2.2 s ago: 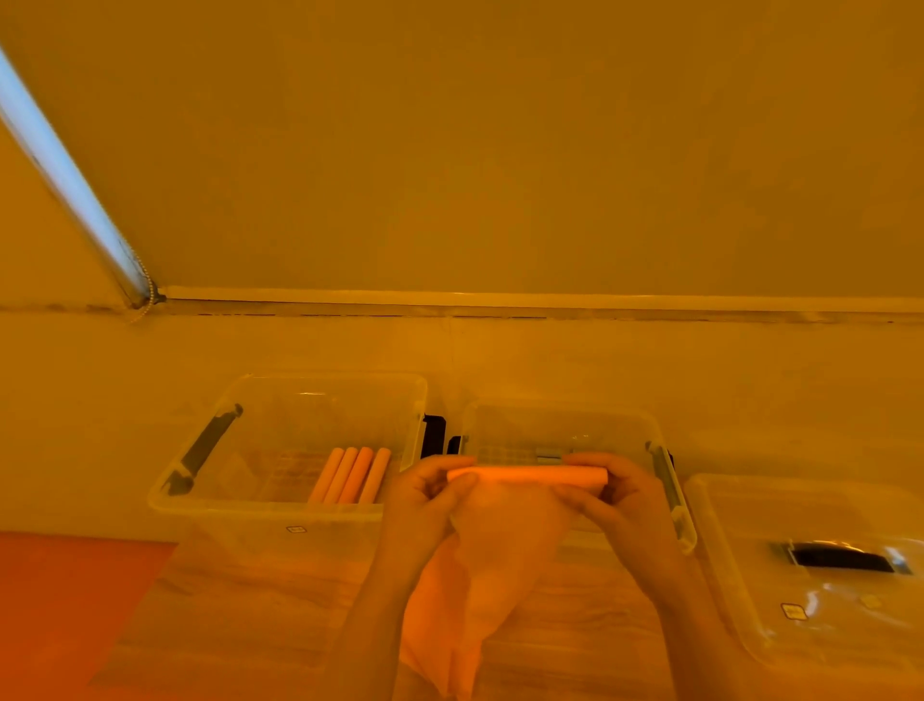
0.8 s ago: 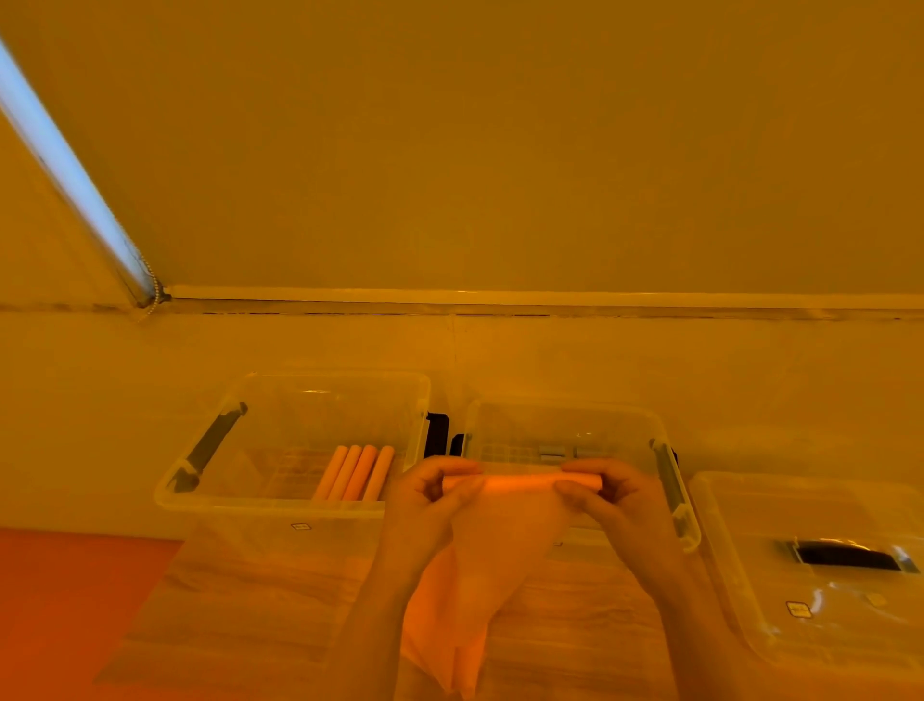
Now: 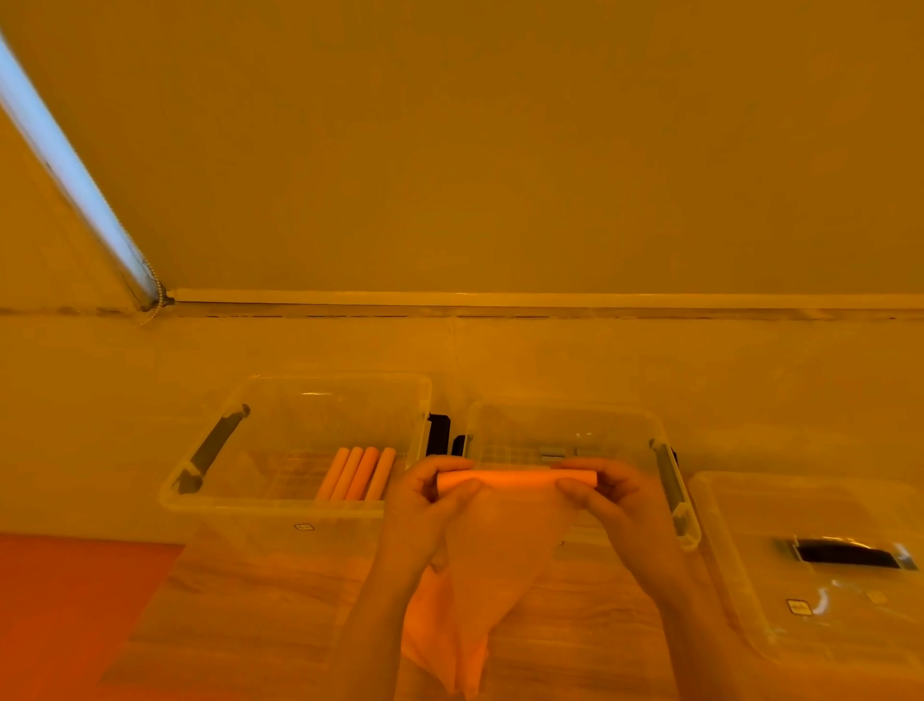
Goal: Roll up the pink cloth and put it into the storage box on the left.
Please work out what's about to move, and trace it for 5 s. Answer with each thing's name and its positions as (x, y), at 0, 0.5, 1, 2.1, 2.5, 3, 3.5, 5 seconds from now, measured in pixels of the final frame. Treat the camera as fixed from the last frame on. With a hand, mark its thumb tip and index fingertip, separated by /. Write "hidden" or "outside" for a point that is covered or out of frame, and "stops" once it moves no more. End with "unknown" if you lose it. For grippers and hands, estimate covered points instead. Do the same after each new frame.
pink cloth: (498, 541) (496, 542) (485, 547) (482, 540) (485, 534) (480, 535) (485, 543) (487, 545)
left hand: (475, 481)/(471, 462) (477, 490)/(472, 464) (464, 484)/(459, 467) (469, 482)/(466, 463) (463, 475)/(463, 461) (454, 468)/(457, 461) (474, 493)/(472, 468) (471, 490)/(467, 471)
right hand: (563, 484)/(559, 466) (570, 480)/(563, 464) (555, 497)/(551, 466) (562, 473)/(552, 468) (548, 480)/(543, 477) (534, 497)/(533, 469) (549, 480)/(543, 475) (546, 482)/(541, 499)

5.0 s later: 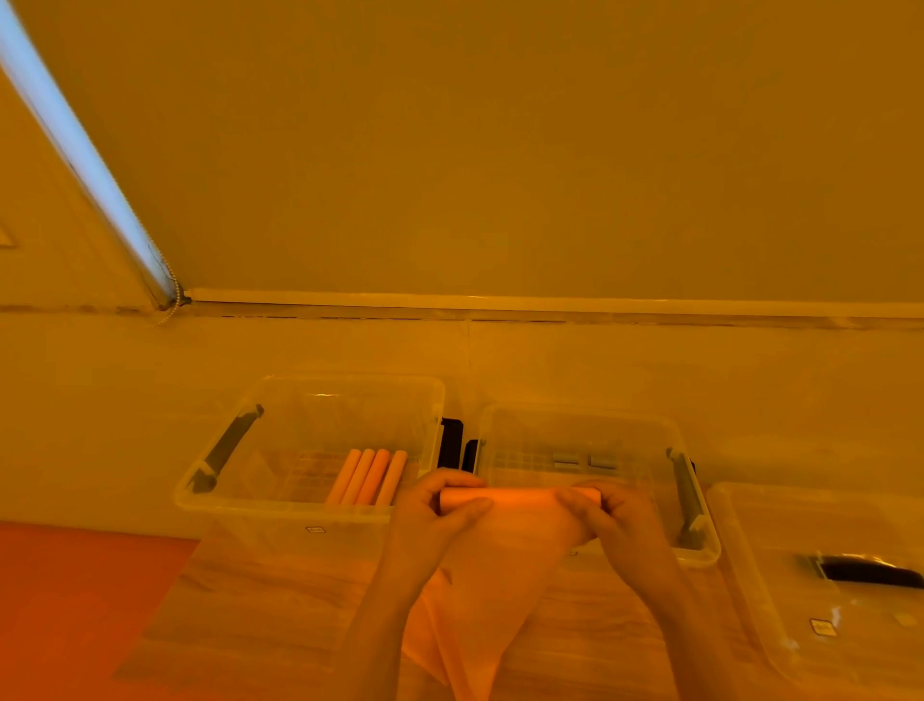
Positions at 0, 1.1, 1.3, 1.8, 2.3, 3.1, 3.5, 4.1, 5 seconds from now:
pink cloth: (502, 556) (496, 552) (495, 553) (497, 558) (492, 559) (494, 558) (502, 557) (508, 558) (518, 546)
left hand: (486, 500)/(482, 480) (486, 498)/(482, 474) (484, 492)/(480, 476) (487, 503)/(483, 481) (470, 485)/(471, 491) (477, 485)/(483, 477) (479, 485)/(485, 493) (474, 476)/(479, 475) (483, 488)/(485, 477)
right hand: (563, 493)/(558, 510) (575, 478)/(555, 495) (555, 499)/(552, 475) (567, 485)/(563, 515) (538, 516)/(542, 506) (539, 523)/(545, 495) (546, 495)/(551, 515) (547, 522)/(548, 485) (553, 495)/(562, 489)

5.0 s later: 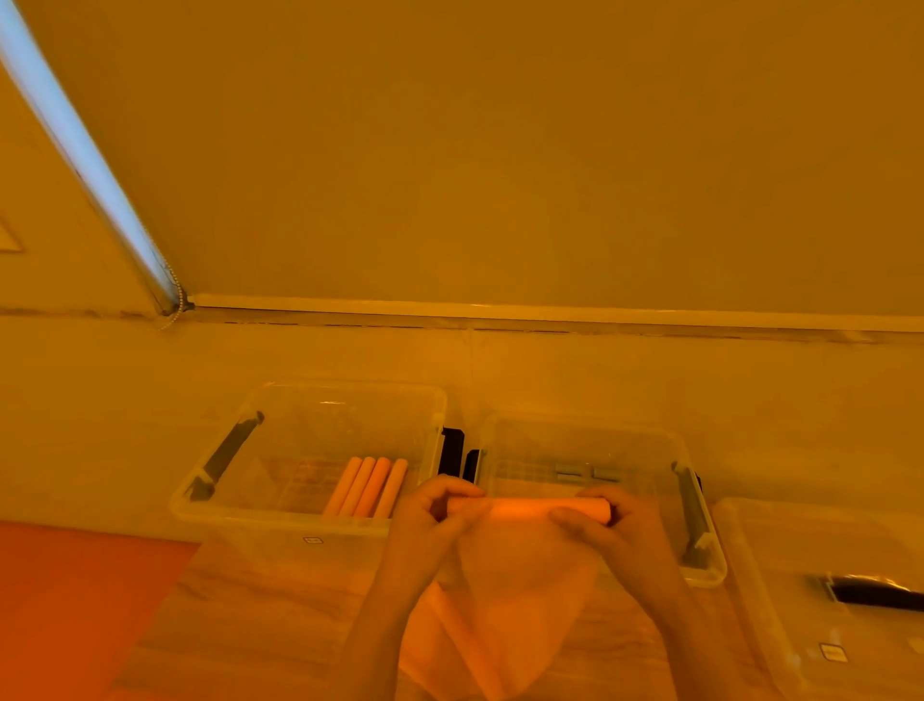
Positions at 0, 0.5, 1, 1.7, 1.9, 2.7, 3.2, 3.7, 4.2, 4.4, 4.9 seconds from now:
pink cloth: (517, 567) (509, 567) (515, 582) (506, 588) (505, 586) (501, 583) (503, 576) stops
left hand: (482, 505)/(484, 494) (470, 489)/(475, 485) (495, 535)/(493, 505) (486, 539)/(482, 510) (479, 525)/(477, 510) (470, 510)/(472, 501) (479, 522)/(473, 495) (472, 508)/(476, 494) (476, 517)/(478, 495) (470, 507)/(474, 494) (471, 515)/(471, 499)
right hand: (553, 514)/(562, 508) (550, 526)/(556, 501) (571, 491)/(594, 546) (559, 515)/(554, 513) (547, 536)/(553, 513) (546, 545)/(550, 500) (555, 520)/(548, 506) (553, 521)/(548, 501) (550, 538)/(547, 504) (546, 534)/(546, 507) (548, 544)/(547, 504)

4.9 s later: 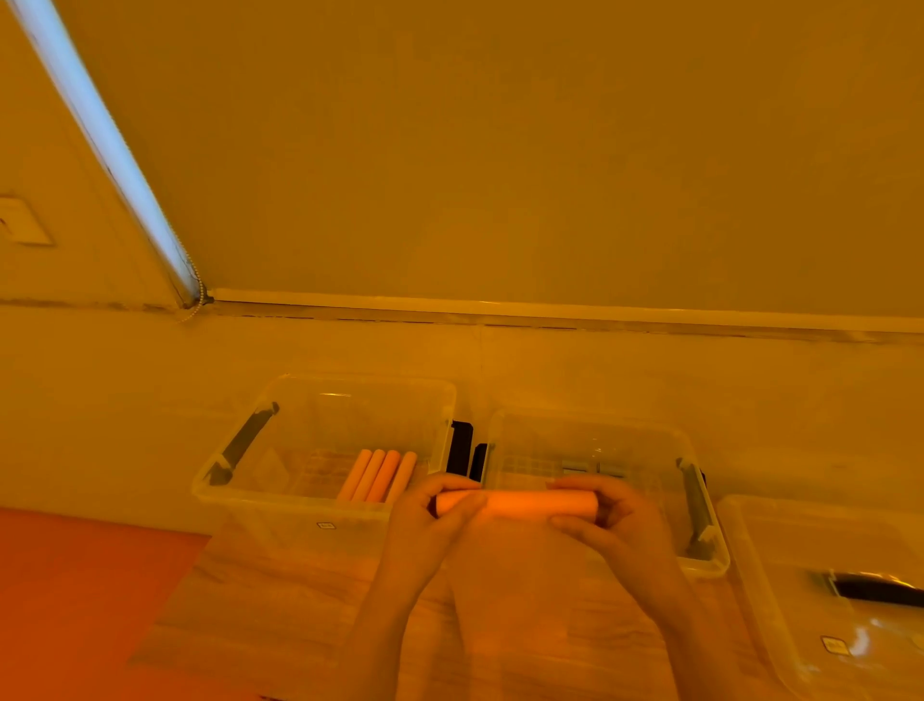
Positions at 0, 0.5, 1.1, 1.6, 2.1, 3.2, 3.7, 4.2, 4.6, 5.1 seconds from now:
pink cloth: (514, 554) (522, 554) (521, 550) (528, 545) (524, 535) (529, 531) (523, 535) (524, 536) (528, 533) (529, 520)
left hand: (482, 497)/(482, 481) (488, 506)/(485, 480) (486, 503)/(482, 478) (482, 497)/(484, 483) (479, 487)/(482, 477) (495, 488)/(493, 472) (491, 498)/(491, 483) (484, 494)/(490, 495) (496, 510)/(495, 489) (498, 515)/(493, 482)
right hand: (555, 526)/(555, 488) (581, 496)/(565, 490) (565, 504)/(563, 487) (562, 513)/(565, 486) (558, 520)/(562, 486) (553, 516)/(564, 492) (562, 510)/(562, 496) (560, 527)/(563, 501) (559, 512)/(564, 496) (570, 499)/(564, 494)

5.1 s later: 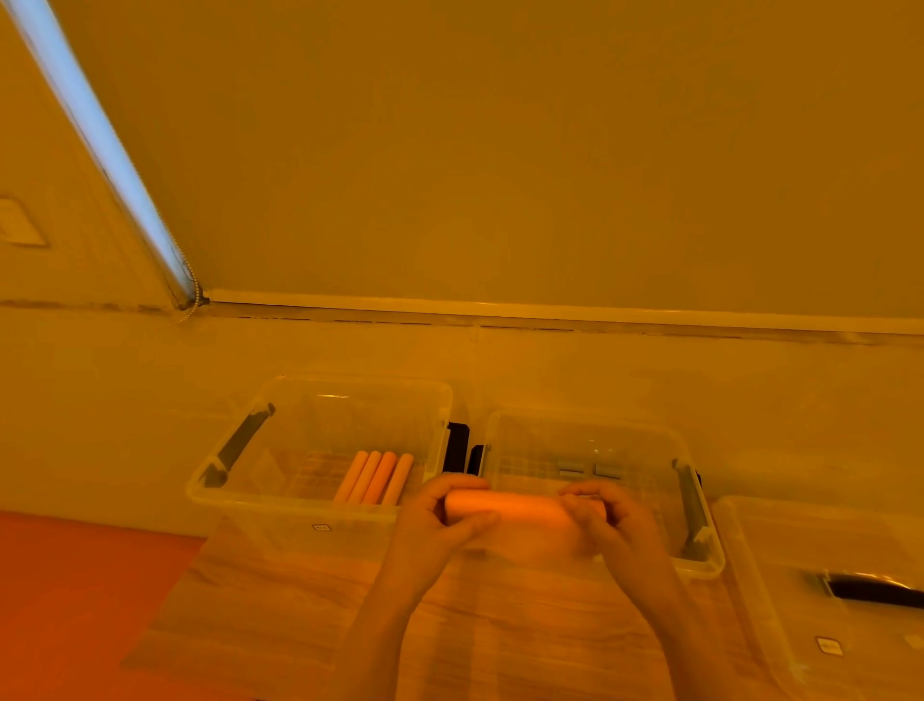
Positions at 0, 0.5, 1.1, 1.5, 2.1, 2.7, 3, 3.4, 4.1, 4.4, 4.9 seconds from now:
pink cloth: (524, 520) (518, 520) (521, 509) (520, 506) (527, 499) (508, 483) (495, 473) (436, 476) (356, 378) (355, 397) (370, 451)
left hand: (493, 515)/(488, 482) (480, 488)/(480, 494) (489, 515)/(480, 482) (488, 513)/(485, 487) (485, 506)/(501, 485) (475, 507)/(483, 474) (464, 501)/(471, 469) (407, 511)/(418, 485) (343, 406)/(345, 384) (331, 422)/(341, 406) (352, 477)/(357, 464)
right hand: (564, 499)/(558, 494) (554, 518)/(557, 493) (562, 515)/(566, 487) (561, 515)/(565, 485) (579, 509)/(571, 479) (545, 486)/(568, 436) (531, 480)/(533, 444) (458, 464)/(448, 442) (360, 379)/(362, 352) (355, 408)/(361, 385) (375, 460)/(377, 439)

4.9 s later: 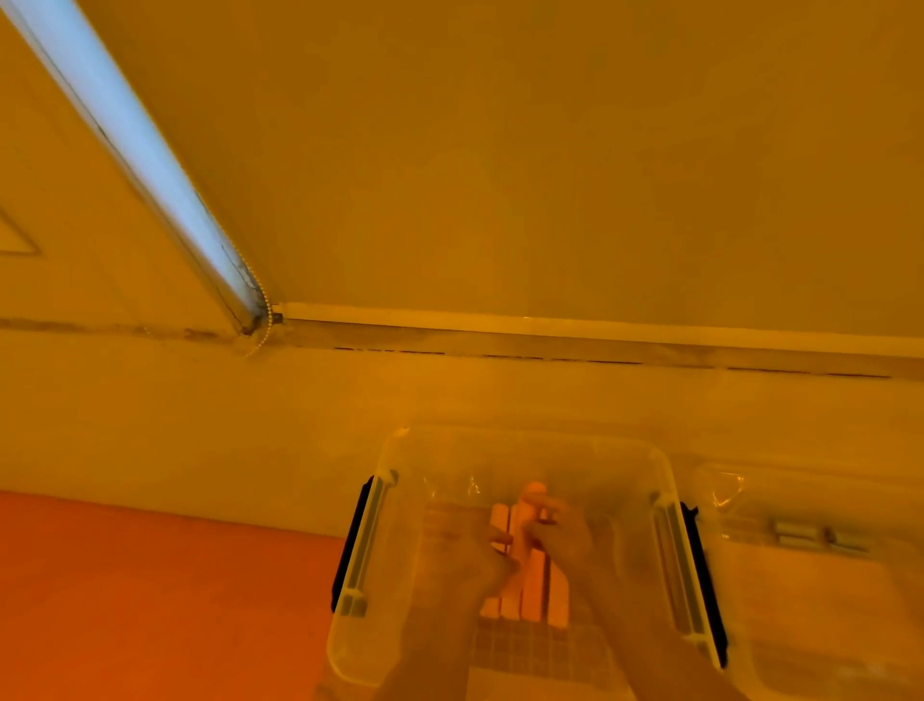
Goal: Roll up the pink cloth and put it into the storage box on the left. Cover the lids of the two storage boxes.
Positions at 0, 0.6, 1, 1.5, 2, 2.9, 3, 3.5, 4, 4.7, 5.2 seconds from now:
pink cloth: (527, 520) (527, 541) (526, 542) (527, 550) (534, 550) (534, 550) (534, 550) (534, 550) (534, 550) hidden hidden
left hand: (514, 564)/(513, 540) (513, 576)/(517, 560) (512, 579)/(515, 562) (509, 570)/(505, 545) (541, 572)/(527, 536) outside outside outside outside outside outside
right hand: (535, 533)/(529, 498) (531, 542)/(524, 520) (533, 538)/(524, 515) (533, 535)/(528, 507) (561, 541)/(565, 510) outside outside outside outside outside outside

